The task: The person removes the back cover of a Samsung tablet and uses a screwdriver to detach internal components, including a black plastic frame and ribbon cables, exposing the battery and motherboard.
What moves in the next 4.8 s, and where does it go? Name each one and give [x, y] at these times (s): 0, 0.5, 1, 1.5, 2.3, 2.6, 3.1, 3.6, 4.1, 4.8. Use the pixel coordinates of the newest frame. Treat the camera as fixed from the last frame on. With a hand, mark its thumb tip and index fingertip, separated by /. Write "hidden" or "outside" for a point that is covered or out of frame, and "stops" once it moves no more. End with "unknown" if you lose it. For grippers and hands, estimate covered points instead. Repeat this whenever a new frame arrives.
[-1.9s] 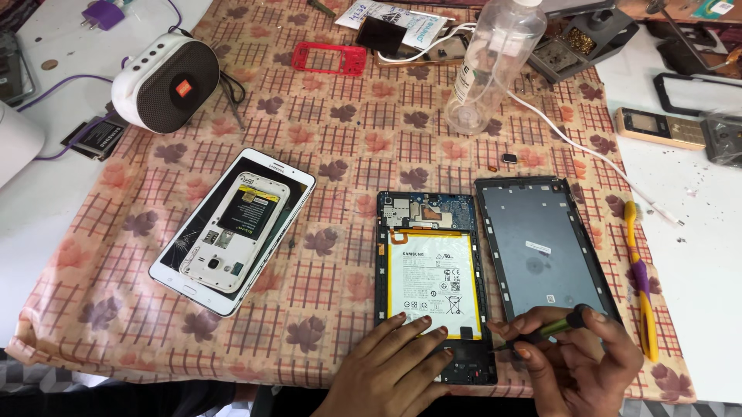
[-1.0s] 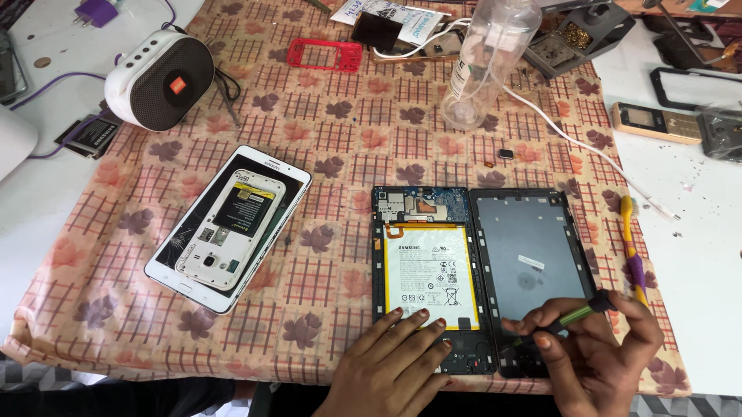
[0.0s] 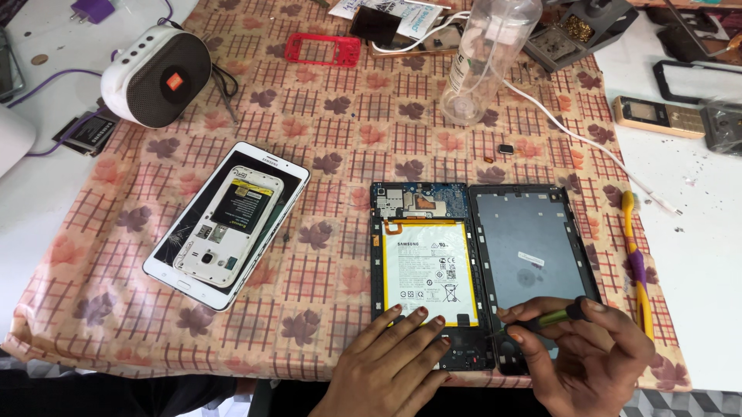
green and black screwdriver: [545, 320] [526, 336] [508, 334] [495, 364] [488, 380] [493, 372] [528, 338] [482, 310] [418, 297] [305, 282]
left hand: [444, 377]/[439, 344] [436, 386]/[432, 353] [437, 385]/[433, 355] [451, 373]/[461, 359] [454, 389]/[451, 381] [438, 376]/[440, 369] [452, 337]/[458, 330] [418, 307]/[429, 298] [368, 295]/[381, 280] [282, 288]/[288, 280]
right hand: [523, 329]/[590, 299] [509, 350]/[569, 320] [515, 346]/[530, 320] [500, 373]/[519, 355] [484, 391]/[516, 372] [488, 378]/[522, 363] [518, 340]/[563, 339] [479, 311]/[510, 310] [417, 302]/[437, 293] [305, 289]/[315, 274]

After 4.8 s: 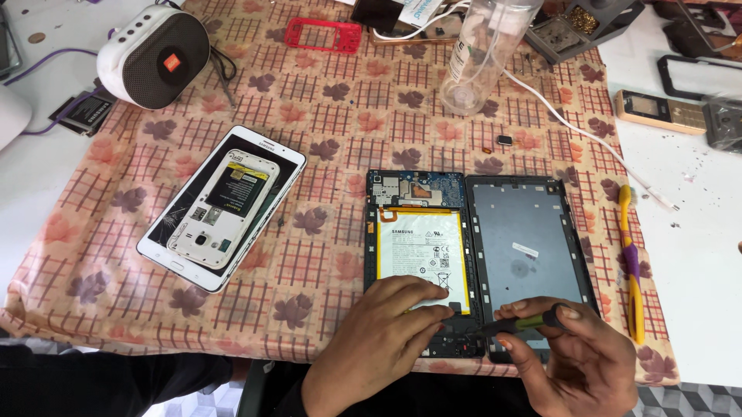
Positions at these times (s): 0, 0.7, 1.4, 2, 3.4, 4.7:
green and black screwdriver: [522, 324] [440, 298] [423, 300] [338, 292] [120, 313] outside
left hand: [442, 337]/[450, 314] [385, 312]/[391, 295] [366, 314]/[373, 300] [302, 306]/[311, 291] [98, 321]/[97, 316] outside
right hand: [515, 341]/[569, 305] [443, 313]/[480, 281] [419, 318]/[449, 284] [340, 307]/[348, 279] [125, 325]/[126, 303] outside

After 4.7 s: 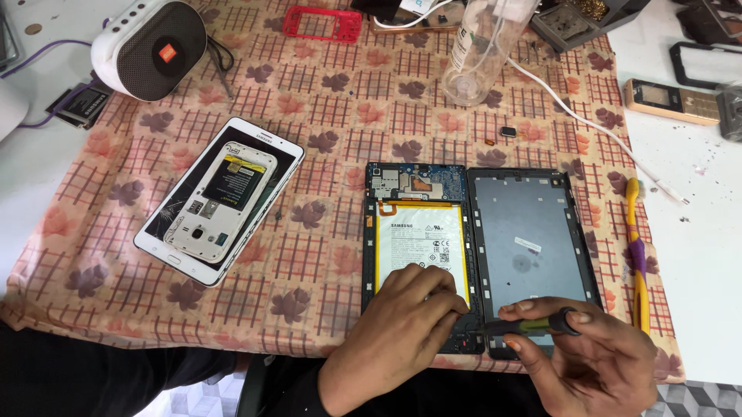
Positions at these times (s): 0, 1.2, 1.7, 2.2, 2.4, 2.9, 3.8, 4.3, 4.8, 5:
green and black screwdriver: [524, 326] [651, 337] [702, 320] [688, 317] [576, 325] [505, 308] [463, 290] [461, 290] [472, 286] [476, 282]
left hand: [453, 330]/[458, 313] [562, 353]/[554, 340] [503, 322]/[506, 306] [488, 302]/[516, 271] [434, 300]/[455, 263] [419, 298]/[426, 280] [400, 283]/[408, 266] [400, 284]/[408, 265] [423, 299]/[427, 283] [428, 300]/[432, 287]
right hand: [523, 342]/[576, 309] [632, 353]/[710, 317] [680, 318]/[716, 327] [666, 320]/outside [565, 333]/[663, 309] [496, 322]/[554, 284] [461, 302]/[508, 268] [459, 304]/[489, 269] [467, 311]/[516, 276] [464, 321]/[512, 269]

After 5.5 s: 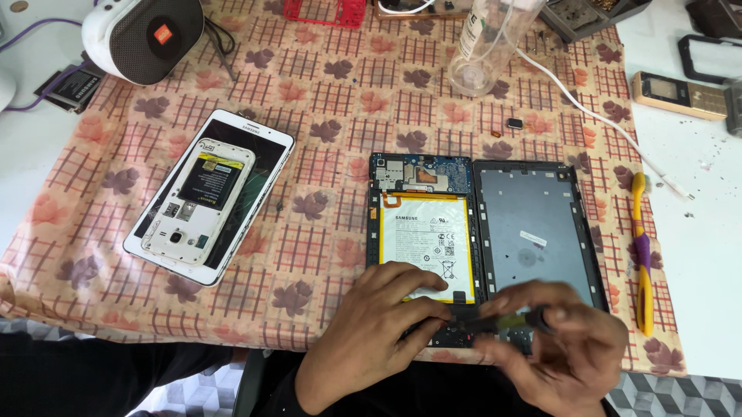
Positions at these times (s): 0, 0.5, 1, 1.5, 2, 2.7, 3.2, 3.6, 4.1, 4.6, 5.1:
green and black screwdriver: [499, 322] [517, 319] [628, 340] [582, 339] [524, 323] [534, 321] [652, 353] [631, 353] [545, 323] stops
left hand: [436, 331]/[440, 316] [452, 340]/[450, 324] [449, 334]/[449, 317] [478, 332]/[471, 319] [464, 325]/[459, 312] [470, 338]/[467, 321] [461, 335]/[467, 316] [472, 332]/[476, 315] [477, 320]/[472, 305] [475, 319]/[470, 304] [469, 329]/[473, 310]
right hand: [484, 351]/[551, 317] [498, 347]/[566, 302] [596, 344]/[726, 334] [563, 356]/[660, 326] [511, 343]/[574, 308] [535, 332]/[584, 307] [636, 358]/outside [619, 361]/[718, 351] [536, 340]/[604, 316] [530, 343]/[593, 316] [539, 336]/[589, 304]

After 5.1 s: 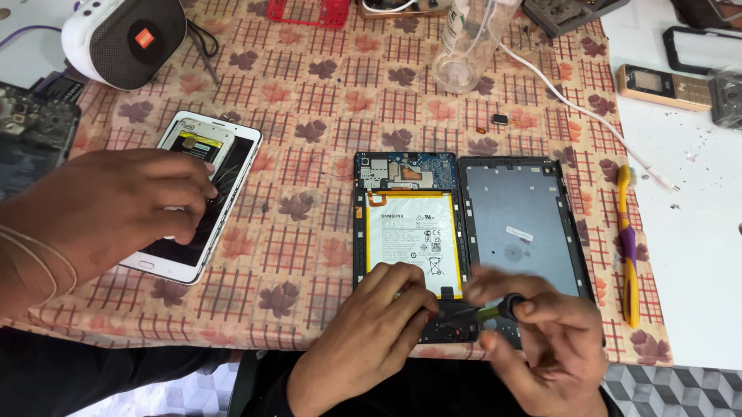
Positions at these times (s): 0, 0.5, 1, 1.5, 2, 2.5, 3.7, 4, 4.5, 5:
green and black screwdriver: [482, 314] [492, 314] [567, 336] [636, 317] [537, 326] [531, 325] [512, 323] [531, 331] [540, 328] [541, 328]
left hand: [424, 325]/[428, 307] [433, 338]/[435, 315] [444, 321]/[436, 308] [496, 316]/[522, 286] [439, 299]/[450, 277] [433, 300]/[445, 277] [438, 309]/[450, 285] [443, 313]/[457, 290] [447, 310]/[458, 287] [447, 312]/[462, 292]
right hand: [481, 330]/[522, 299] [479, 354]/[537, 319] [558, 341]/[640, 329] [619, 324]/[724, 334] [524, 348]/[581, 313] [521, 347]/[573, 312] [504, 341]/[553, 298] [529, 349]/[573, 312] [527, 348]/[582, 308] [542, 342]/[586, 308]

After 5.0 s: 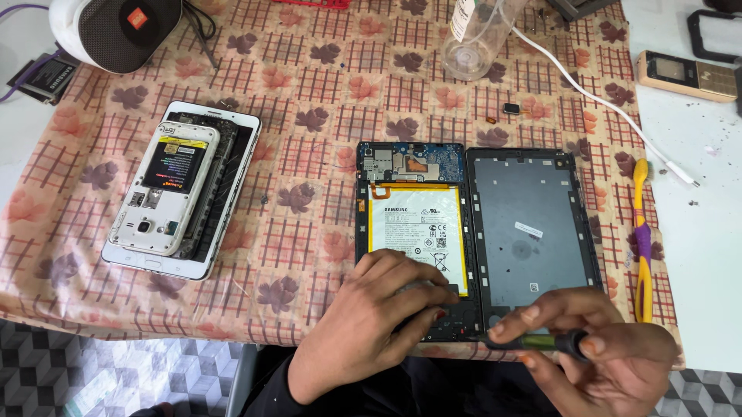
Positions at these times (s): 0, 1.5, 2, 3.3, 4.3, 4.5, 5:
green and black screwdriver: [527, 342] [677, 347] [570, 341] [444, 314] [455, 310] [449, 313] [468, 308]
left hand: [431, 321]/[447, 301] [524, 305]/[534, 284] [411, 270]/[421, 256] [381, 277]/[390, 265] [397, 294]/[407, 282] [400, 297]/[408, 287] [401, 322]/[407, 309]
right hand: [529, 355]/[576, 324] [660, 347]/[734, 347] [555, 349]/[650, 325] [448, 328]/[469, 300] [461, 324]/[496, 294] [450, 333]/[483, 307] [461, 321]/[499, 289]

